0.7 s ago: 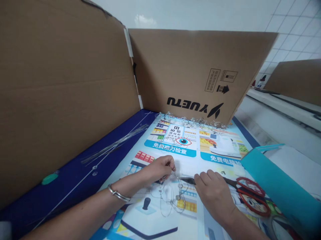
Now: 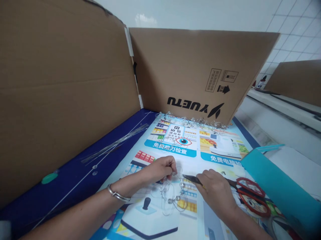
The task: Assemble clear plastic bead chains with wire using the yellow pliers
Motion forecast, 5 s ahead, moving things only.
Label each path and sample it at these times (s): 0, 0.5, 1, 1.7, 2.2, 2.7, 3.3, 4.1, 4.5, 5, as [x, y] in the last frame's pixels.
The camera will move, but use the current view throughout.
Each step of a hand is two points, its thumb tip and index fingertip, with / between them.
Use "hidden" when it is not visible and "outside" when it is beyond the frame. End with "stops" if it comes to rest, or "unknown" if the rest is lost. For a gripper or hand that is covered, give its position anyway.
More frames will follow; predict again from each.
yellow-handled needle-nose pliers: [195, 179] [196, 177] [195, 178] [196, 177] [196, 177] [189, 178] [186, 176] stops
left hand: [172, 172]/[175, 170] [176, 173]/[178, 173] [172, 174]/[175, 172] [179, 173]/[183, 173] [178, 172]/[178, 175] [177, 169]/[176, 172] [175, 169]/[176, 171] [175, 171]/[176, 176] [175, 174]/[177, 178] [173, 176]/[177, 179]
right hand: [197, 182]/[200, 184] [197, 178]/[200, 181] [197, 180]/[200, 181] [197, 179]/[200, 181] [197, 179]/[199, 180] [195, 180]/[195, 182] [193, 178]/[192, 179] [194, 178]/[193, 180] stops

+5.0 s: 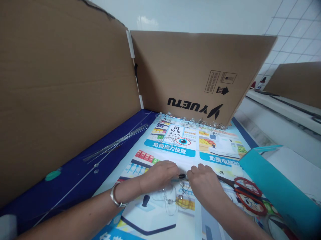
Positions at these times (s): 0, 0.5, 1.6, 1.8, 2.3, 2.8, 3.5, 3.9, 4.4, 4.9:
yellow-handled needle-nose pliers: [184, 177] [198, 170] [186, 178] [186, 178] [186, 178] [187, 178] [187, 178] [189, 178] [187, 181] [186, 182]
looped wire chain with clear beads: [172, 195] [171, 192] [173, 197] [174, 197] [174, 198] [174, 198] [174, 199] [174, 197] [176, 199] [173, 204]
left hand: [172, 175]/[176, 178] [174, 170]/[176, 172] [174, 174]/[177, 179] [174, 174]/[177, 179] [172, 175]/[178, 180] [174, 174]/[178, 180] [173, 175]/[178, 182] [175, 174]/[178, 180] [175, 180]/[176, 185] [169, 188]/[172, 194]
right hand: [195, 178]/[192, 181] [197, 173]/[199, 175] [195, 179]/[194, 182] [196, 180]/[194, 183] [198, 179]/[196, 182] [196, 178]/[195, 182] [198, 180]/[196, 182] [197, 180]/[198, 182] [198, 181]/[197, 183] [198, 182]/[196, 185]

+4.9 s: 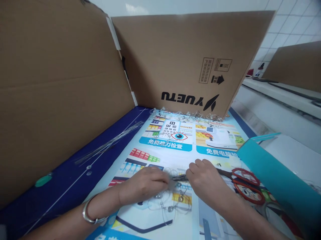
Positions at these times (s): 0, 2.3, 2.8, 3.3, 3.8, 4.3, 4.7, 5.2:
yellow-handled needle-nose pliers: [182, 177] [180, 179] [180, 179] [180, 177] [191, 183] [185, 190] [184, 192] [184, 187]
looped wire chain with clear beads: [170, 200] [171, 200] [171, 200] [170, 199] [163, 197] [163, 201] [164, 205] [161, 205]
right hand: [194, 176]/[193, 179] [194, 178]/[192, 182] [193, 178]/[192, 182] [192, 177]/[191, 179] [194, 187]/[200, 186] [198, 189]/[197, 194] [197, 189]/[196, 194] [193, 186]/[194, 189]

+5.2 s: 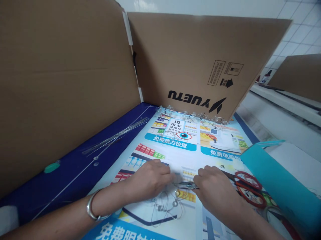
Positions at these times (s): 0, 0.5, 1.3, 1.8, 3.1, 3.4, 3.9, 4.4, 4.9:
yellow-handled needle-nose pliers: [190, 185] [192, 185] [189, 181] [190, 181] [187, 178] [184, 182] [185, 182] [187, 180] [186, 180]
left hand: [167, 179]/[176, 179] [165, 178]/[173, 181] [165, 175]/[169, 176] [166, 178]/[168, 180] [164, 176]/[164, 179] [166, 178]/[168, 180] [167, 177]/[167, 180] [167, 173]/[170, 177] [164, 173]/[168, 176]
right hand: [198, 185]/[199, 188] [202, 183]/[204, 187] [199, 180]/[199, 184] [199, 179]/[200, 184] [194, 179]/[196, 181] [195, 182]/[194, 185] [196, 183]/[195, 185] [198, 181]/[196, 183] [196, 180]/[195, 182]

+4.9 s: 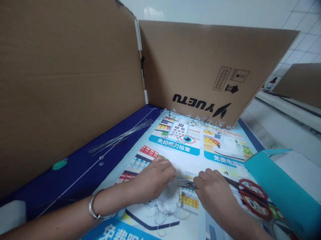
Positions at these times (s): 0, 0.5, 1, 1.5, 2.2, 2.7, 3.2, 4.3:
yellow-handled needle-nose pliers: [190, 185] [189, 186] [188, 187] [188, 188] [189, 189] [190, 188] [189, 190] [188, 194]
looped wire chain with clear beads: [168, 205] [168, 206] [168, 206] [168, 207] [168, 207] [168, 207] [166, 209] [168, 213]
left hand: [169, 177]/[172, 180] [170, 179]/[173, 182] [169, 181]/[174, 184] [170, 181]/[175, 184] [169, 183]/[175, 187] [169, 181]/[175, 186] [172, 185]/[177, 189] [177, 192]/[178, 194]
right hand: [199, 186]/[199, 188] [195, 188]/[196, 190] [195, 190]/[195, 193] [194, 191]/[194, 194] [194, 194]/[195, 196] [194, 193]/[196, 195] [192, 193]/[196, 196] [186, 198]/[191, 198]

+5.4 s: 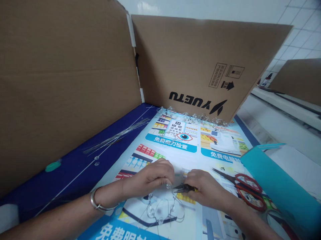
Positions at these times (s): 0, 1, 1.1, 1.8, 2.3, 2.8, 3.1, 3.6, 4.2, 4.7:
yellow-handled needle-nose pliers: [186, 189] [184, 192] [184, 192] [193, 170] [197, 165] [196, 166] [195, 166] [196, 167] [190, 168] [188, 169]
looped wire chain with clear beads: [164, 206] [162, 207] [162, 207] [168, 188] [169, 187] [169, 187] [172, 184] [171, 182] [170, 184] [169, 186]
left hand: [172, 182]/[172, 186] [171, 181]/[170, 189] [172, 181]/[171, 189] [167, 162]/[171, 154] [169, 172]/[172, 175] [165, 183]/[166, 188] [163, 167]/[163, 171] [164, 162]/[165, 162] [181, 168]/[178, 169] [174, 167]/[177, 169]
right hand: [185, 192]/[187, 192] [182, 199]/[187, 198] [183, 199]/[187, 198] [190, 172]/[191, 173] [193, 167]/[195, 170] [192, 168]/[194, 171] [192, 169]/[194, 172] [193, 168]/[194, 172] [188, 171]/[192, 175] [190, 174]/[192, 176]

